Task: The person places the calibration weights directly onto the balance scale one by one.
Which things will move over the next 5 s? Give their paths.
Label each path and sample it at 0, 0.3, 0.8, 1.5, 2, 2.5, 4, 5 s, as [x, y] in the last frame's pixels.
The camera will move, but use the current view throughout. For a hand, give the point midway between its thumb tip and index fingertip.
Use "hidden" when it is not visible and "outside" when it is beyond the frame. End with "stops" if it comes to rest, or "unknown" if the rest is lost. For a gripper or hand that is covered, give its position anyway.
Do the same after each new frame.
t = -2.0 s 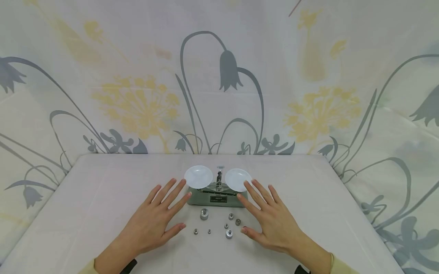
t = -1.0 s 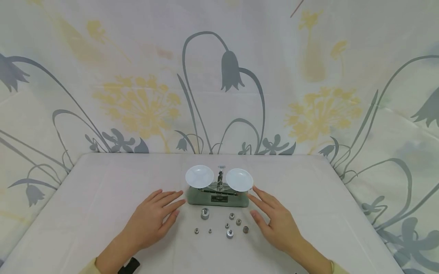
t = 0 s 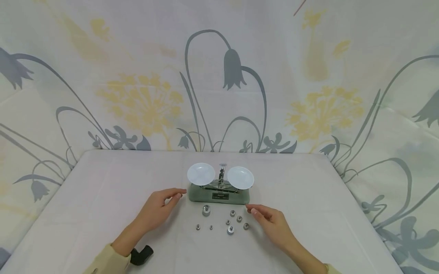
small silver calibration weight: [246, 226] [246, 226] [246, 226] [246, 227] [246, 227] [246, 226] [249, 219] [255, 199]
left hand: [186, 192] [188, 191] [192, 187] [197, 190] stops
right hand: [250, 207] [248, 211] [247, 222] [246, 224] [247, 226] [246, 226] [250, 220] [256, 199]

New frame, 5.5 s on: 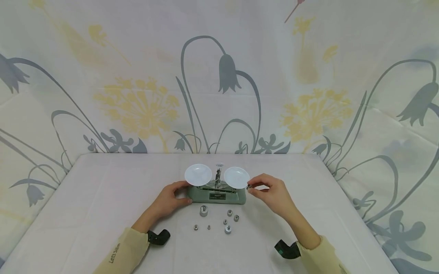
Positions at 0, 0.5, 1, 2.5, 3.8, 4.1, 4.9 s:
small silver calibration weight: [249, 186] [245, 181] [239, 176] [231, 175] stops
right hand: [249, 187] [245, 180] [240, 177] [232, 175] [239, 171] [245, 173] [258, 187]

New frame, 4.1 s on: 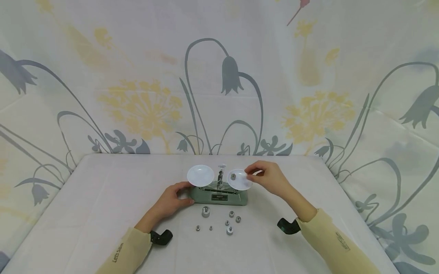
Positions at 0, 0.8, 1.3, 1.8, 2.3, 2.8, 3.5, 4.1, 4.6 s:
right hand: [248, 175] [260, 189] [251, 205] [242, 217] [241, 219] [240, 220] [239, 220] [240, 217] [243, 215]

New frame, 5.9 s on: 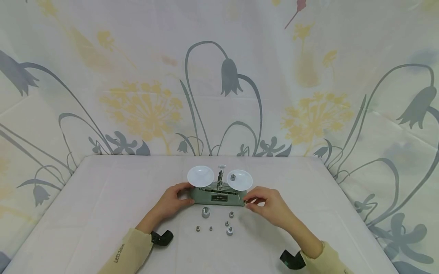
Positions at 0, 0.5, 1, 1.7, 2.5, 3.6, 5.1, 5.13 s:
small silver calibration weight: [246, 202] [246, 196] [246, 187] [242, 181] [239, 176] stops
right hand: [246, 202] [248, 196] [247, 187] [244, 182] [241, 177] [240, 177] [245, 180] [245, 180]

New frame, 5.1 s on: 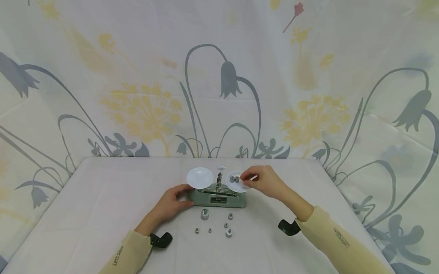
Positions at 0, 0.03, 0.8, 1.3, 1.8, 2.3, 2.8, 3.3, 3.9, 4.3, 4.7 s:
right hand: [244, 181] [244, 181] [242, 193] [231, 214] [227, 224] [228, 229] [229, 232] stops

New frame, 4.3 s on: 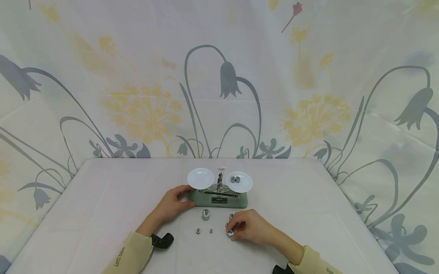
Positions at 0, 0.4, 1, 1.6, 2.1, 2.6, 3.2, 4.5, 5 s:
larger silver calibration weight: [230, 233] [230, 233] [232, 230] [237, 224] [240, 218] [244, 212] [247, 202] [244, 183] [243, 181]
right hand: [231, 235] [231, 234] [233, 230] [236, 225] [240, 219] [243, 213] [248, 203] [244, 185] [243, 183]

